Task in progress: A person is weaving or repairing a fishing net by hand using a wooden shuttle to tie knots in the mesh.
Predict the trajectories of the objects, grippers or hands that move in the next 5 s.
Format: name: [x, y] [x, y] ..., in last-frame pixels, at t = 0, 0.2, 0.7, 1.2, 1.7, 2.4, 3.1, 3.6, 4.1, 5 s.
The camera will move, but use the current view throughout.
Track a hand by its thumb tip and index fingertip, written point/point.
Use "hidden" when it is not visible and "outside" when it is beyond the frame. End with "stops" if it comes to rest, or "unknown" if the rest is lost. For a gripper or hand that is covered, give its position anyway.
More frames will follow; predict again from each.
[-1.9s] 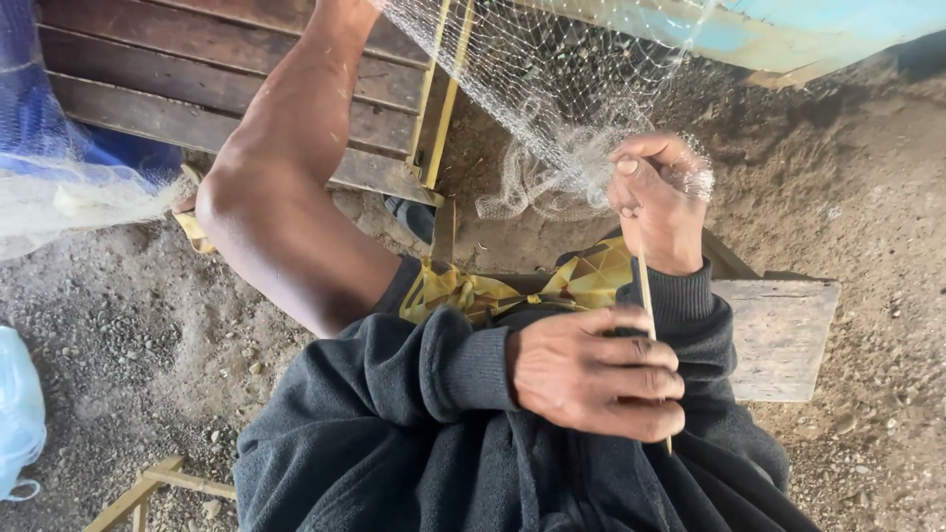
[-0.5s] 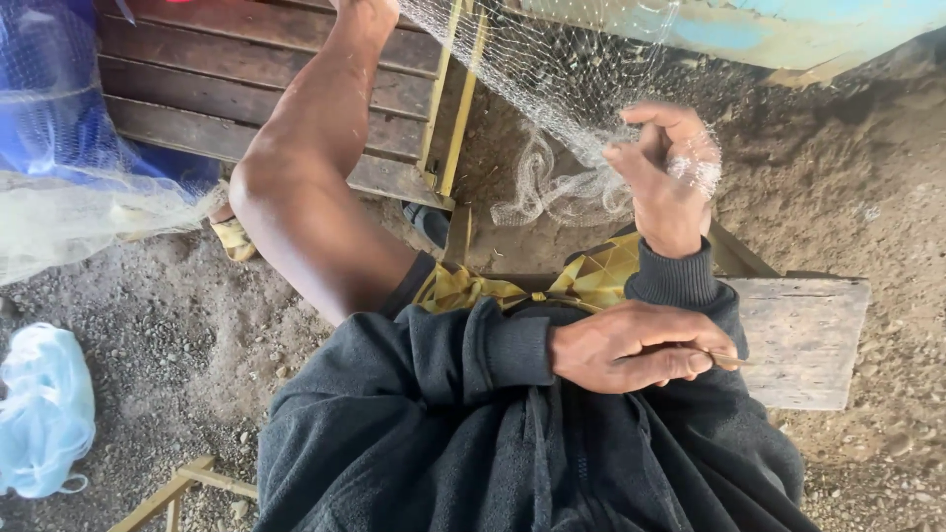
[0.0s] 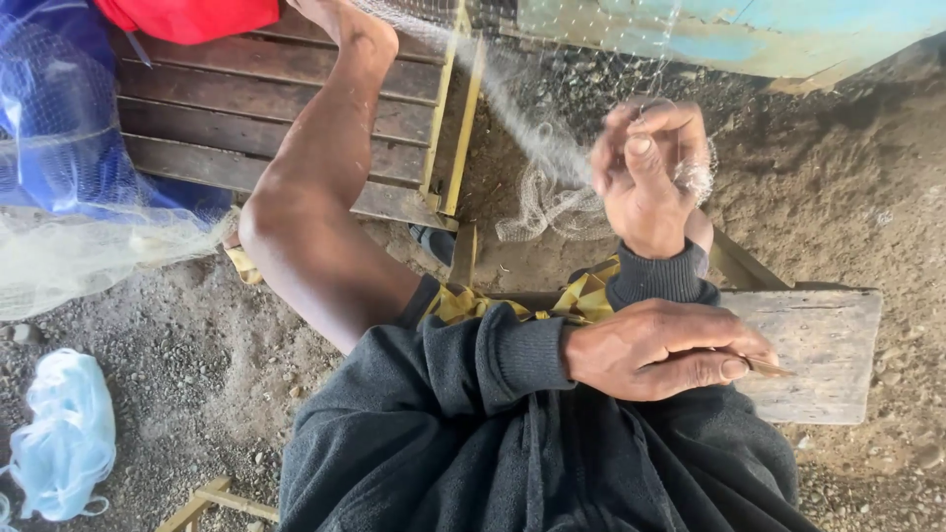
wooden netting shuttle: [709, 352] [701, 348] [645, 343] [636, 349] [624, 352] [605, 335] [609, 326] [517, 261] [577, 93] [584, 88]
white mesh fishing net: [584, 111] [571, 121] [553, 127] [556, 120] [574, 119] [558, 132] [566, 130] [578, 132] [593, 127] [595, 132]
left hand: [733, 373]/[772, 353] [730, 363]/[764, 350] [674, 348]/[697, 351] [663, 355]/[687, 355] [652, 360]/[672, 363] [641, 343]/[657, 350] [640, 333]/[656, 338] [547, 250]/[583, 245] [628, 182]/[594, 170] [606, 156]/[570, 168]
right hand: [634, 139]/[638, 138] [620, 155]/[613, 153] [569, 178]/[566, 170] [579, 165]/[579, 158] [605, 167]/[600, 163] [562, 203]/[554, 195] [573, 195]/[568, 184] [595, 179]/[589, 173] [608, 176]/[647, 191] [586, 194]/[596, 201]

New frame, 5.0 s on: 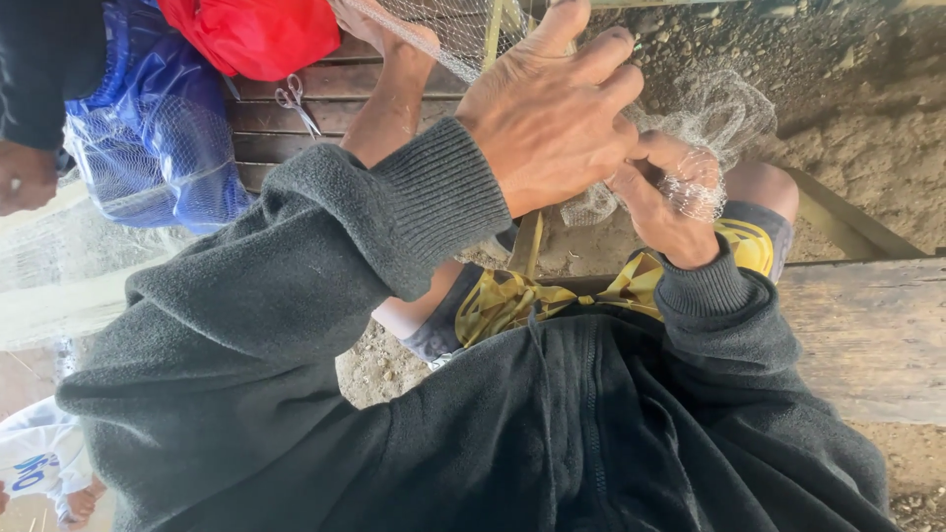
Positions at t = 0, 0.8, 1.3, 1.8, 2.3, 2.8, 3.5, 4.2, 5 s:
wooden netting shuttle: [579, 52] [591, 66] [620, 74] [633, 111] [552, 305] [514, 181] [562, 241] [579, 244] [584, 270]
white mesh fishing net: [606, 96] [619, 102] [624, 90] [620, 93] [604, 105] [587, 100] [575, 116] [574, 118] [582, 114]
left hand: [614, 119]/[575, 138] [663, 127]/[672, 112] [618, 166]/[665, 168] [607, 214]/[606, 208] [605, 367]/[610, 361] [543, 182]/[546, 139] [585, 238]/[602, 199] [621, 236]/[626, 208] [633, 263]/[630, 226]
right hand: [610, 164]/[622, 170] [634, 150]/[657, 165] [611, 130]/[611, 107] [630, 147]/[629, 129] [626, 145]/[626, 145] [637, 146]/[620, 145] [626, 148]/[624, 147] [621, 152]/[608, 158] [612, 166]/[609, 152]

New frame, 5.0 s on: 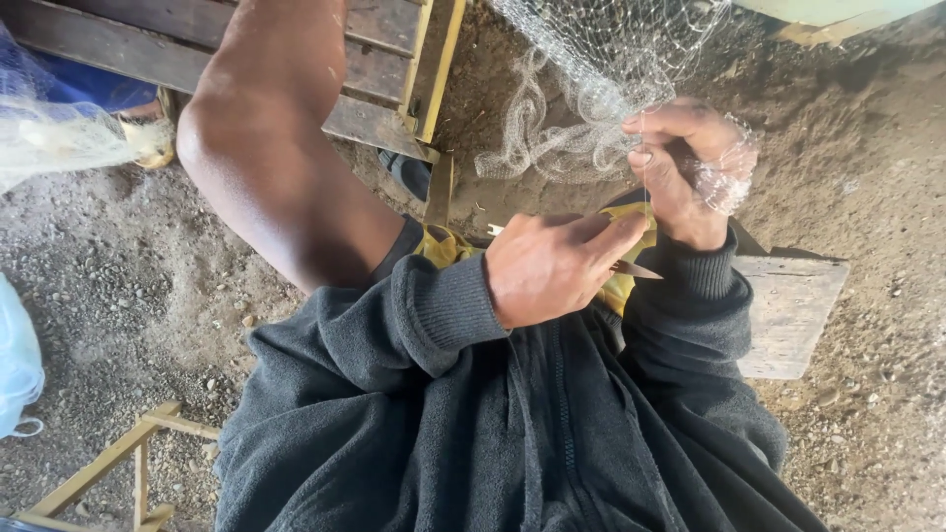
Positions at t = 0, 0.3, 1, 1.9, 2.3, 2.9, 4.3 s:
wooden netting shuttle: [576, 254] [568, 270] [577, 286] [491, 134] [519, 151] [578, 121] [557, 128]
white mesh fishing net: [613, 77] [612, 68] [608, 58] [609, 65] [607, 61] [611, 48] [602, 41]
left hand: [628, 254]/[640, 218] [603, 268]/[650, 226] [621, 286]/[655, 258] [559, 139]/[568, 55] [578, 147]/[592, 149] [625, 149]/[667, 117] [609, 118]/[622, 98]
right hand: [632, 147]/[631, 129] [626, 128]/[631, 109] [623, 123]/[629, 116] [653, 134]/[638, 128] [673, 135]/[650, 132] [632, 133]/[618, 125] [607, 107]/[616, 103]

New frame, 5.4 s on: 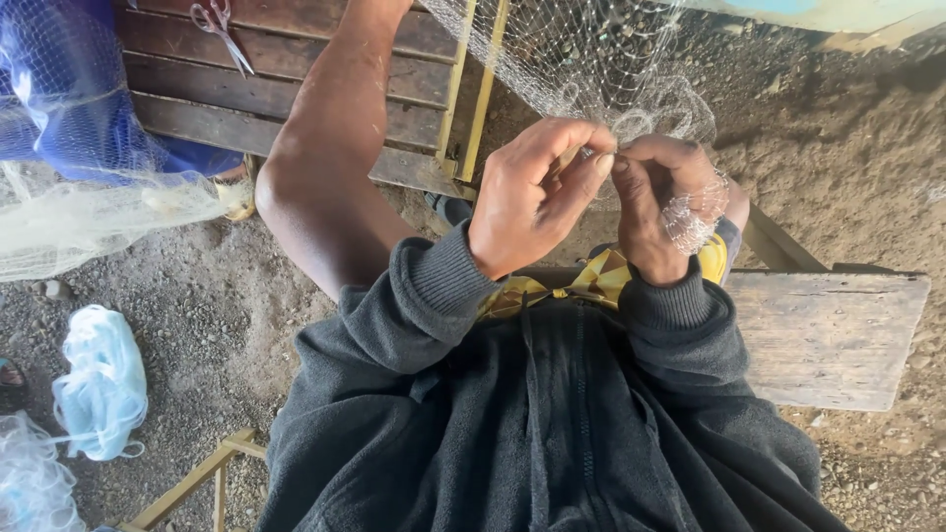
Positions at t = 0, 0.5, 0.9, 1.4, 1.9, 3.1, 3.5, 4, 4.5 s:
wooden netting shuttle: [562, 166] [544, 201] [548, 239] [548, 257] [556, 241] [490, 180] [420, 202] [466, 227] [343, 358]
white mesh fishing net: [606, 86] [606, 102] [607, 101] [582, 67] [586, 72] [626, 66] [568, 67] [573, 90] [573, 86]
left hand: [599, 157]/[613, 148] [582, 191]/[595, 180] [589, 224]/[611, 200] [593, 233]/[620, 207] [600, 222]/[627, 206] [509, 164]/[560, 109] [401, 205]/[479, 145] [482, 214]/[530, 160] [340, 392]/[344, 356]
right hand: [625, 149]/[627, 148] [610, 153]/[616, 150] [616, 165]/[623, 155] [627, 150]/[608, 139] [626, 135]/[621, 148] [714, 105]/[704, 111] [698, 86]/[682, 110] [659, 171]/[641, 166] [580, 167]/[612, 158]

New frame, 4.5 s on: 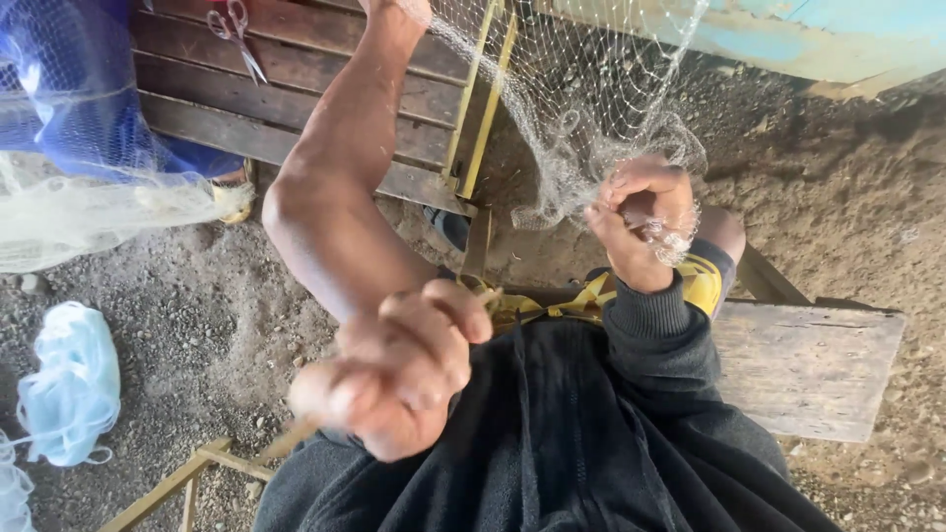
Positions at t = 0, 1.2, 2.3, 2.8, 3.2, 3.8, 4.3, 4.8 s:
wooden netting shuttle: [387, 369] [542, 200] [600, 289] [492, 266] [513, 303] [518, 321] [545, 334] [605, 345]
white mesh fishing net: [588, 121] [596, 123] [594, 126] [593, 134] [594, 137] [593, 142] [599, 136] [597, 124]
left hand: [380, 402]/[394, 367] [563, 203]/[581, 197] [603, 315]/[617, 320] [534, 263]/[533, 229] [546, 298]/[567, 277] [573, 324]/[601, 300] [593, 333]/[623, 311] [635, 348]/[662, 324]
right hand: [590, 196]/[622, 190] [646, 200]/[623, 200] [610, 203]/[615, 192] [623, 215]/[611, 201] [590, 218]/[615, 206] [592, 217]/[615, 220] [597, 213]/[609, 221] [603, 197]/[607, 198]

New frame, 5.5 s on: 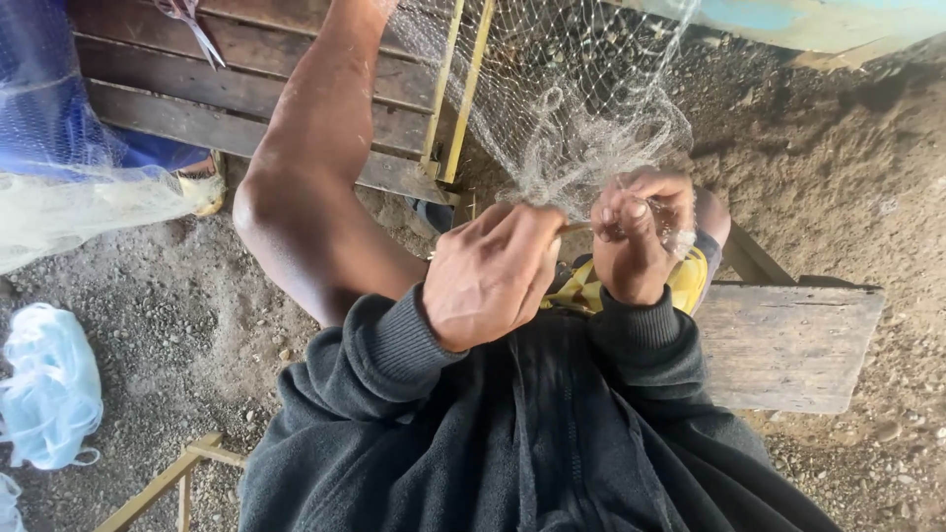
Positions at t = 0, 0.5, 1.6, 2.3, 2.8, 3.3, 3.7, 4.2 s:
wooden netting shuttle: [525, 236] [529, 242] [491, 215] [525, 156] [550, 194] [430, 294] [471, 230] [580, 219]
white mesh fishing net: [588, 121] [590, 119] [588, 111] [592, 112] [588, 113] [589, 123] [589, 124] [587, 98]
left hand: [551, 244]/[569, 216] [553, 222]/[585, 209] [507, 233]/[526, 215] [567, 205]/[586, 203] [564, 202]/[579, 182] [464, 268]/[478, 283] [540, 233]/[532, 188] [620, 228]/[660, 215]
right hand: [640, 202]/[634, 193] [643, 223]/[648, 217] [650, 190]/[643, 182] [629, 195]/[625, 189] [616, 201]/[616, 202] [592, 224]/[605, 200] [597, 213]/[601, 205] [716, 202]/[676, 189]

